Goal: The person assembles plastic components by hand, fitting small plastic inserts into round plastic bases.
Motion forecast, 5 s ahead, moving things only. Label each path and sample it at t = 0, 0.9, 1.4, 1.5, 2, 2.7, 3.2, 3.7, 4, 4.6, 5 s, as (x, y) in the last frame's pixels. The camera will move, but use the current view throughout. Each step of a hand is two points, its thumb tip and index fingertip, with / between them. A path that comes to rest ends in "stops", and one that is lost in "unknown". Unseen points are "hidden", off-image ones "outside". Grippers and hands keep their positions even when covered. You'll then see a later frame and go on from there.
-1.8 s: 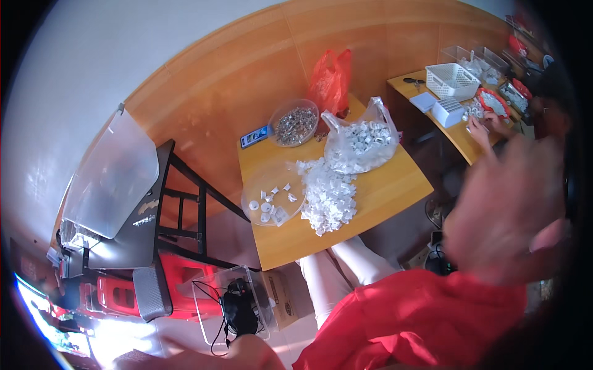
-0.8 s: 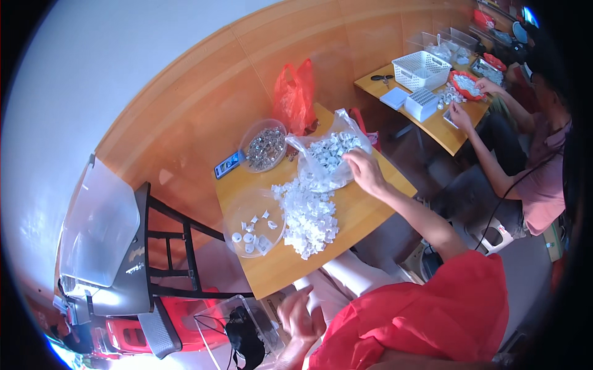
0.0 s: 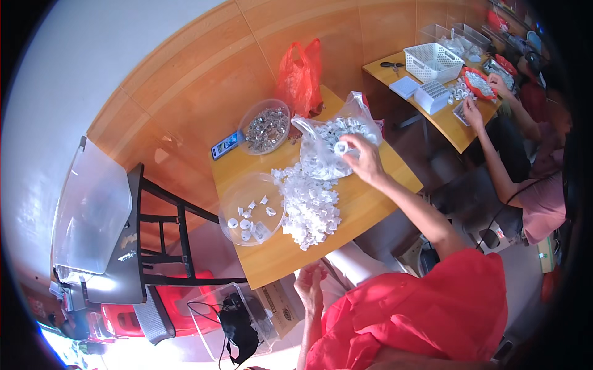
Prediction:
round white plastic base: (341, 148) (314, 263) hidden hidden hidden hidden (309, 242) (321, 243) (325, 244) (326, 252) (330, 251)
small white plastic insert: hidden hidden hidden hidden hidden hidden (314, 234) (318, 240) (321, 238) (324, 240) (330, 242)
left hand: (317, 268)/(317, 263) (302, 264)/(309, 254) (302, 257)/(309, 250) (306, 259)/(312, 252) (309, 248)/(319, 240) (298, 237)/(310, 227) (294, 239)/(307, 233) (306, 237)/(317, 233) (309, 238)/(319, 235) (315, 241)/(325, 239) (324, 239)/(328, 242)
right hand: (344, 154)/(343, 139) (350, 221)/(348, 213) (341, 196)/(345, 198) (344, 201)/(348, 203) (341, 193)/(339, 188) (330, 213)/(324, 207) (318, 232)/(313, 227) (321, 238)/(317, 237) (325, 235)/(321, 232) (332, 236)/(328, 236) (337, 243)/(329, 236)

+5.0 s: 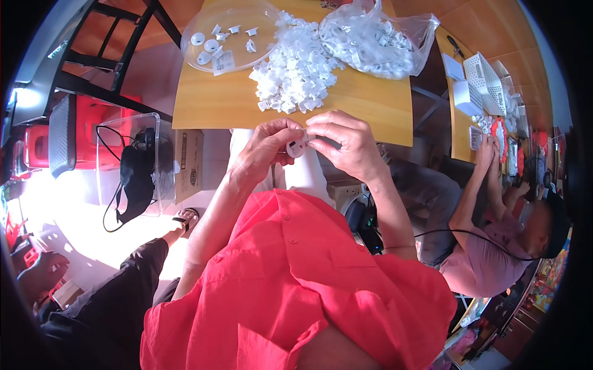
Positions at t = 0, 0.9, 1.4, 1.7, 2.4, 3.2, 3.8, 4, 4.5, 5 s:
round white plastic base: (296, 148) (298, 146) (300, 149) (301, 142) (310, 138) (307, 131) (303, 128) (300, 127) (294, 123) (293, 123)
right hand: (313, 143)/(312, 129) (311, 153)/(309, 147) (317, 155)/(311, 150) (317, 153)/(310, 145) (326, 150)/(320, 139) (316, 143)/(321, 126) (309, 134)/(311, 128) (307, 131)/(307, 127) (300, 132)/(302, 124) (301, 127)/(302, 125)

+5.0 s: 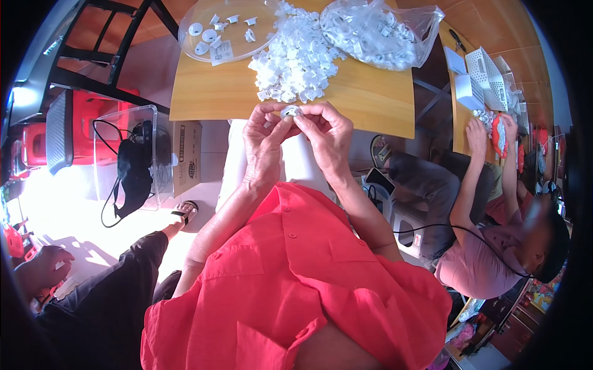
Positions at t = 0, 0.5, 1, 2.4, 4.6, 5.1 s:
round white plastic base: (291, 113) (290, 113) (294, 115) (252, 68) hidden hidden
left hand: (290, 117)/(286, 107) (288, 118)/(286, 107) (293, 120)/(290, 108) (245, 73)/(249, 61) unknown
right hand: (299, 117)/(299, 114) (299, 116)/(298, 113) (300, 115)/(300, 114) (317, 93)/(317, 87) (375, 33)/(373, 27) (385, 26)/(382, 22)

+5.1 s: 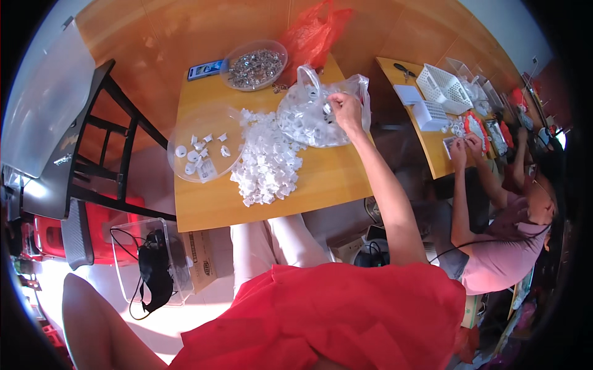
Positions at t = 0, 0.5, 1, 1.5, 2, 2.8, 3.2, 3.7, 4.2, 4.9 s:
round white plastic base: (328, 107) (354, 117) (283, 189) (271, 218) (265, 211) (269, 207) (267, 206) (270, 206) stops
small white plastic insert: hidden hidden hidden hidden hidden (298, 168) (287, 181) (280, 193) (280, 196) (276, 203)
right hand: (335, 102)/(332, 99) (357, 114)/(352, 107) (288, 181)/(282, 176) (286, 200)/(284, 199) (298, 162)/(298, 159) (302, 165)/(299, 164) (292, 177)/(284, 175) (284, 191)/(278, 187) (285, 197)/(282, 192) (284, 207)/(282, 204)

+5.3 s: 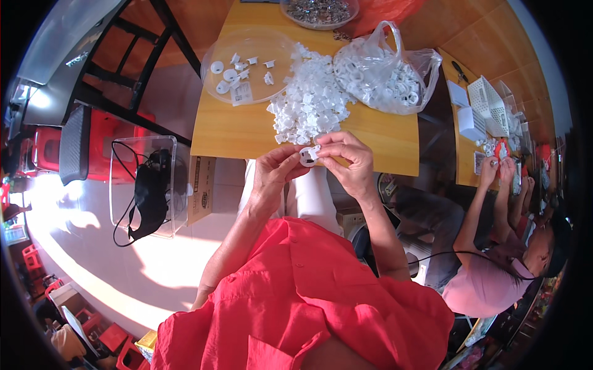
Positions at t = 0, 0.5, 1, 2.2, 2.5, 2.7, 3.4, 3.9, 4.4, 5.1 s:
round white plastic base: (308, 157) (311, 168) (310, 167) (312, 171) (314, 170) (313, 170) (317, 164) (320, 161) (314, 162) (308, 158)
small white plastic insert: (314, 152) (315, 162) (316, 165) (316, 170) hidden hidden hidden hidden hidden hidden
left hand: (296, 153)/(303, 147) (301, 155)/(310, 155) (297, 153)/(308, 153) (300, 158)/(310, 159) (303, 160)/(313, 160) (303, 159)/(313, 158) (311, 165)/(316, 155) (315, 173)/(317, 155) (309, 164)/(310, 156) (304, 158)/(304, 153)
right hand: (322, 157)/(320, 152) (326, 165)/(324, 163) (326, 169)/(323, 165) (328, 175)/(323, 170) (326, 178)/(323, 172) (324, 178)/(321, 171) (326, 170)/(327, 158) (326, 160)/(326, 153) (319, 165)/(319, 161) (313, 163)/(312, 160)

